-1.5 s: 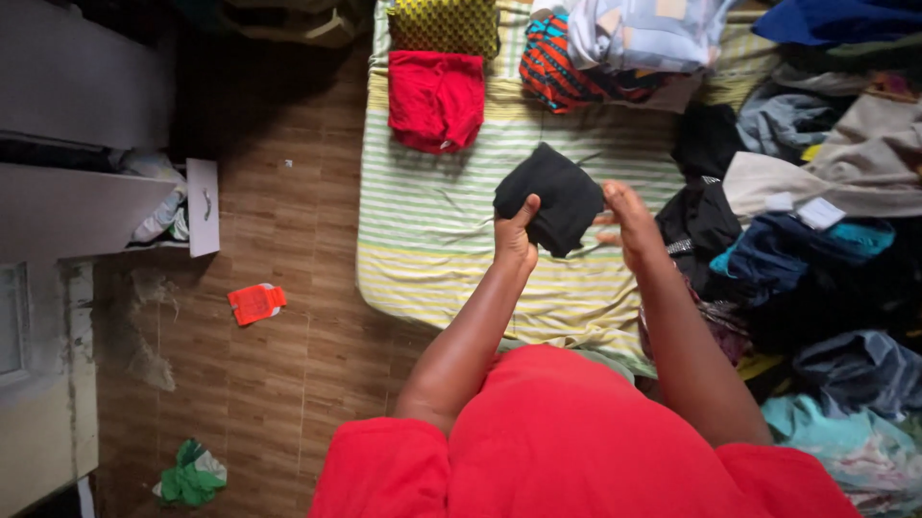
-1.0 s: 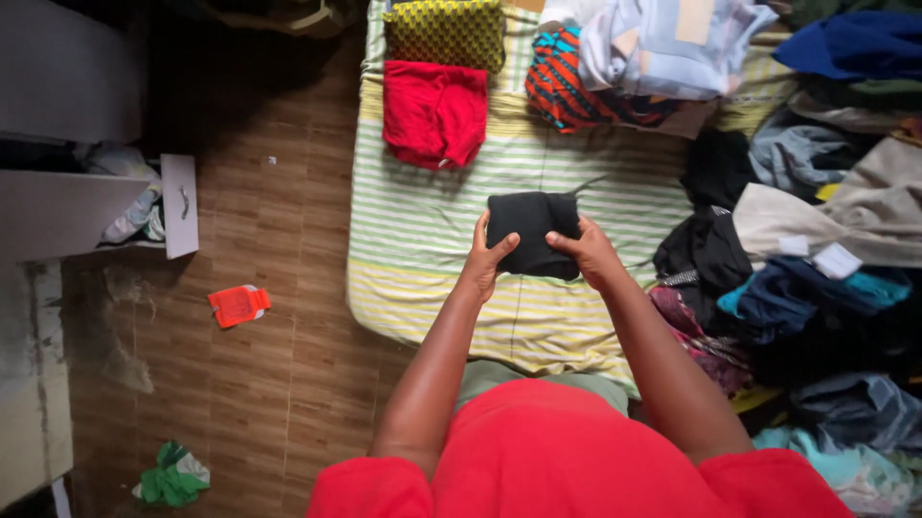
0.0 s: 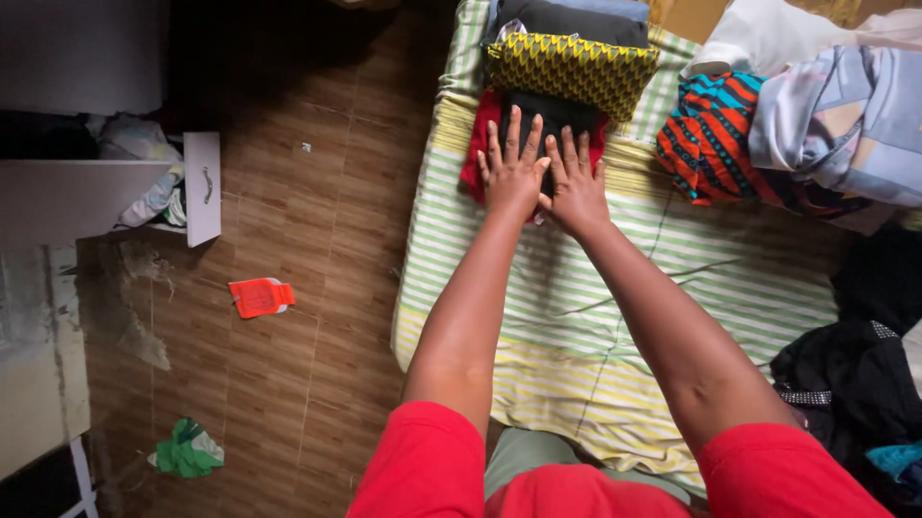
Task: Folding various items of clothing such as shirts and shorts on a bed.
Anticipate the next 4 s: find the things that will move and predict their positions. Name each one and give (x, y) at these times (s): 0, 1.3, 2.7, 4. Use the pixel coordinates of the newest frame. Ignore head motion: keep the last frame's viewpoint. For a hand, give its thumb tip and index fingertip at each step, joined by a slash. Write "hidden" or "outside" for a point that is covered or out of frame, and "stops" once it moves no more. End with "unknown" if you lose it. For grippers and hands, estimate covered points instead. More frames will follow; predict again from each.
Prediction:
folded black garment: (547, 132) (556, 169) stops
orange patterned garment with white inside: (913, 353) (913, 353) (869, 340) (692, 326)
left hand: (547, 163)/(538, 118) outside outside outside
right hand: (529, 197)/(549, 137) outside outside outside

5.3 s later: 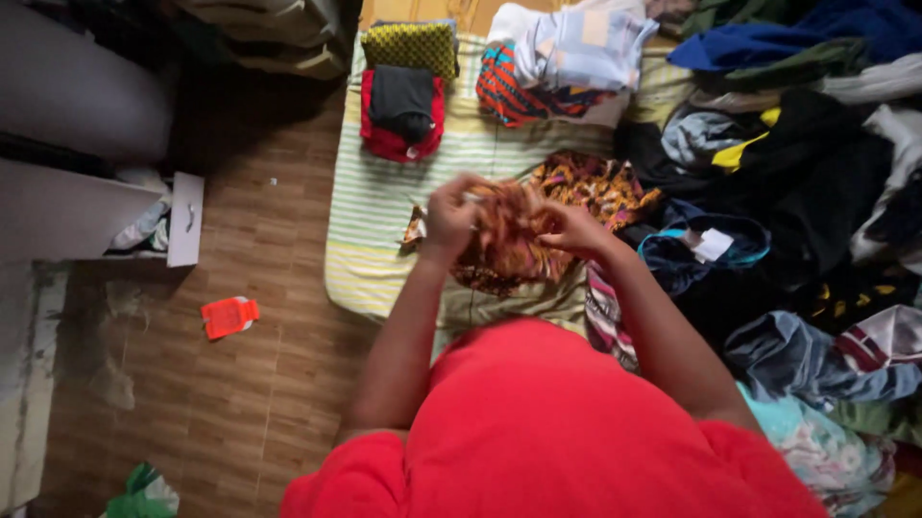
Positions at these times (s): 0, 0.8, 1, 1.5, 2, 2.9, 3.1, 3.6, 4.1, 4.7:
orange patterned garment with white inside: (530, 223) (558, 219) (562, 221) (520, 252) (501, 268) (524, 246) (518, 230) (525, 193) (523, 223) (567, 194)
left hand: (483, 207)/(495, 188) (485, 231)/(482, 201) (498, 225)/(510, 173) (474, 240)/(466, 210) (410, 216)/(411, 201) (466, 228)/(470, 198) (446, 180)/(450, 166) (443, 121)/(446, 94) (397, 165)/(393, 138) (542, 107)/(566, 111)
right hand: (534, 232)/(532, 209) (505, 230)/(500, 218) (501, 227)/(499, 214) (547, 239)/(551, 225) (559, 243)/(547, 223) (570, 244)/(576, 220) (588, 224)/(583, 214) (644, 197)/(636, 183) (668, 191)/(672, 177) (596, 116)/(592, 114)

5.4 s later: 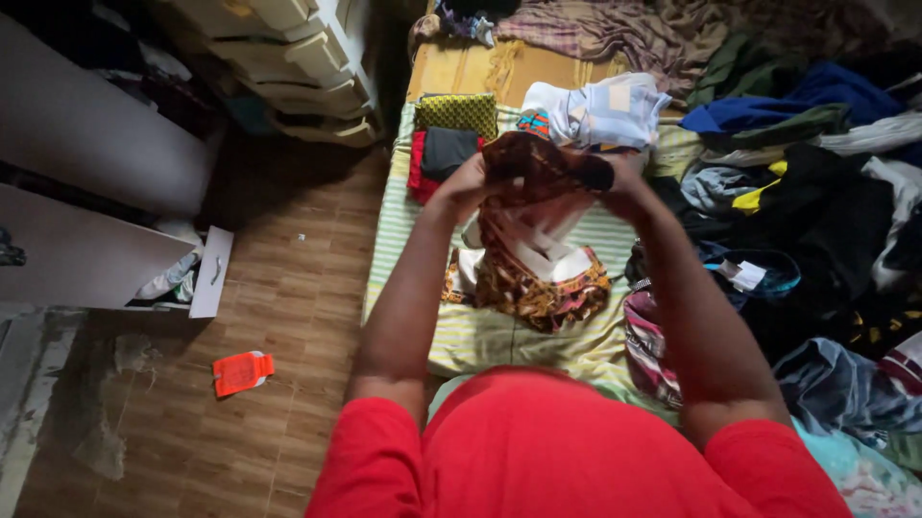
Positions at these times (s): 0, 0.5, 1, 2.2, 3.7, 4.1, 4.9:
orange patterned garment with white inside: (536, 230) (545, 147) (539, 147) (506, 156) (547, 196) (543, 201) (544, 232)
left hand: (520, 178)/(530, 149) (495, 89)/(493, 71) (523, 156)/(522, 141) (449, 116)/(482, 110) (505, 178)/(516, 188) (501, 191)/(516, 189) (500, 201)/(489, 192)
right hand: (575, 188)/(571, 154) (617, 93)/(613, 79) (563, 128)/(557, 105) (557, 171)/(579, 137) (583, 170)/(573, 158) (584, 180)/(574, 170) (558, 210)/(554, 204)

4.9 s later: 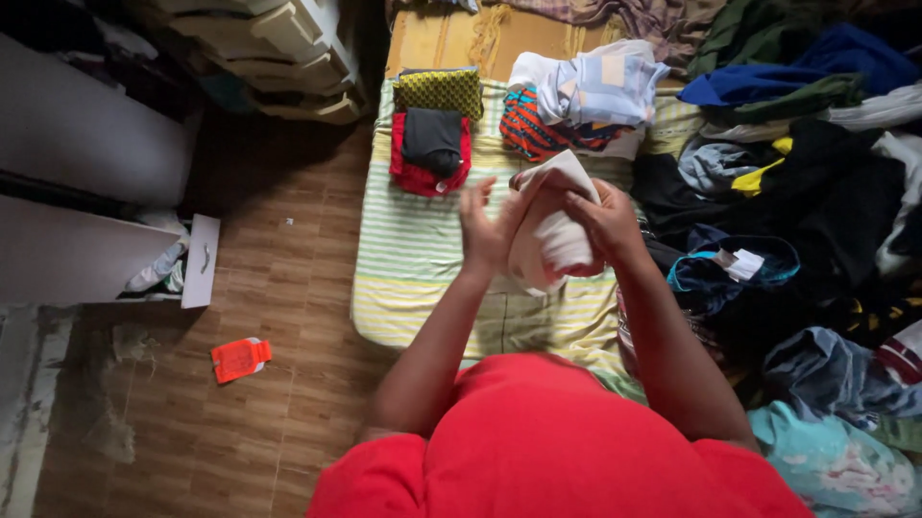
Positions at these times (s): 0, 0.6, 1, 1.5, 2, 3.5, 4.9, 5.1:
orange patterned garment with white inside: (552, 223) (505, 246) (502, 258) (518, 246) (506, 235) (511, 231) (433, 228) (430, 207)
left hand: (506, 191)/(494, 181) (474, 225)/(495, 224) (498, 239)/(502, 222) (484, 230)/(519, 218) (492, 236)/(511, 216) (465, 225)/(523, 207) (424, 251)/(427, 249) (415, 225)/(398, 224)
right hand: (566, 200)/(562, 194) (523, 217)/(513, 213) (507, 227)/(505, 214) (511, 268)/(537, 246) (517, 234)/(511, 214) (508, 246)/(521, 196) (467, 233)/(470, 228) (468, 214)/(468, 205)

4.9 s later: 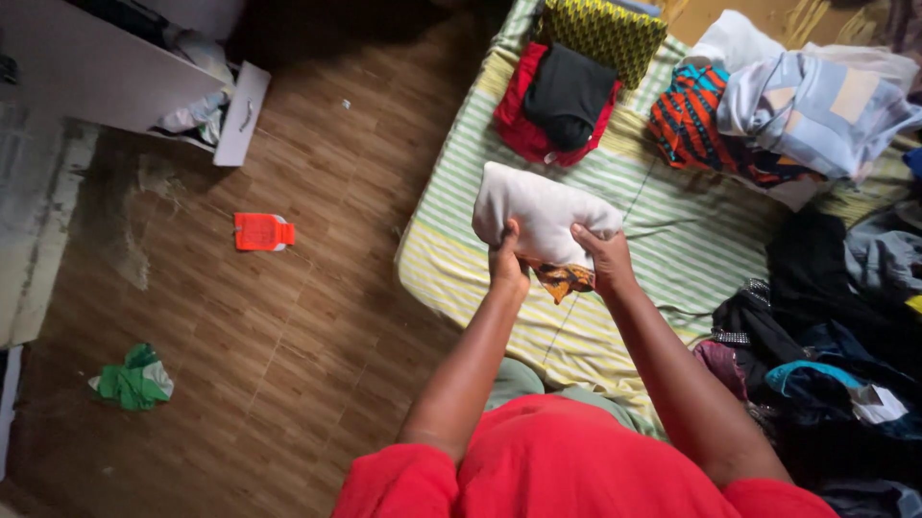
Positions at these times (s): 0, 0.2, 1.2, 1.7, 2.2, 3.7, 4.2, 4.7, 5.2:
orange patterned garment with white inside: (547, 223) (549, 192) (557, 46) (559, 52) (574, 114) stops
navy garment with teal waistband: (838, 396) (838, 396) hidden hidden hidden (788, 361) (759, 360) (879, 392) outside
left hand: (511, 224)/(509, 213) (510, 186)/(486, 171) (576, 108)/(571, 58) (577, 112)/(571, 62) (635, 197)/(652, 149) (776, 395)/(809, 377) (772, 338)/(776, 336) (869, 402)/(872, 392) (775, 431)/(786, 394)
right hand: (573, 226)/(575, 216) (577, 196)/(580, 182) (553, 108)/(580, 70) (560, 117)/(587, 79) (696, 261)/(751, 236) (831, 421)/(848, 402) (825, 429)/(880, 404) outside outside

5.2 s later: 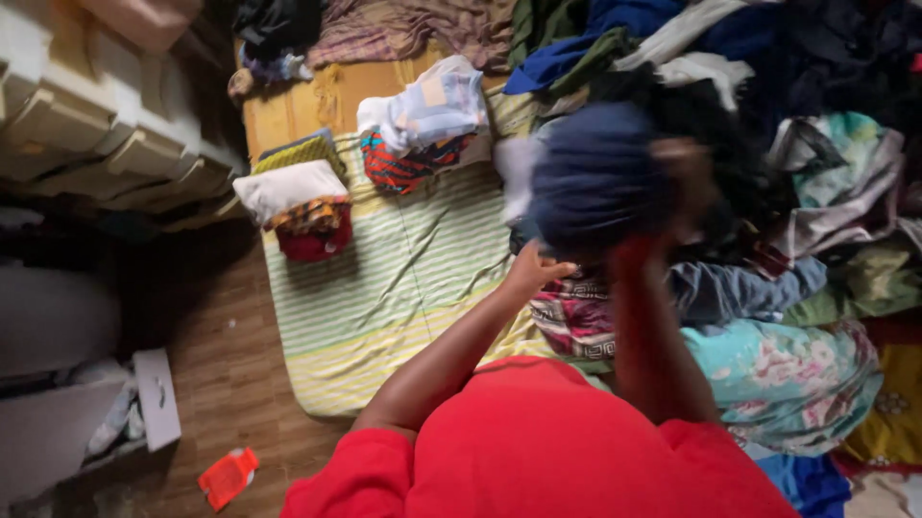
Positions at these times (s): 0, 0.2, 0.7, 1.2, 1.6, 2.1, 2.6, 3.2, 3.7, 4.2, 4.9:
navy garment with teal waistband: (594, 184) (421, 264) (368, 235) (396, 333) (416, 319) (423, 295) (408, 271) (441, 252) (454, 276) (453, 311) (467, 283)
left hand: (567, 266)/(556, 241) (572, 236)/(539, 205) (369, 261)/(381, 267) (303, 342)/(314, 301) (332, 338)/(353, 310) (436, 310)/(442, 302) (311, 313)/(321, 296) (364, 322)/(375, 319) (404, 287)/(425, 275) (462, 311)/(464, 282) (405, 283)/(404, 282)
right hand: (580, 208)/(584, 191) (446, 242)/(452, 225) (417, 256)/(408, 207) (439, 310)/(421, 302) (459, 306)/(450, 299) (422, 277)/(419, 264) (489, 211)/(484, 194) (478, 193)/(471, 175) (494, 231)/(495, 215) (459, 264)/(459, 262) (514, 273)/(498, 238)

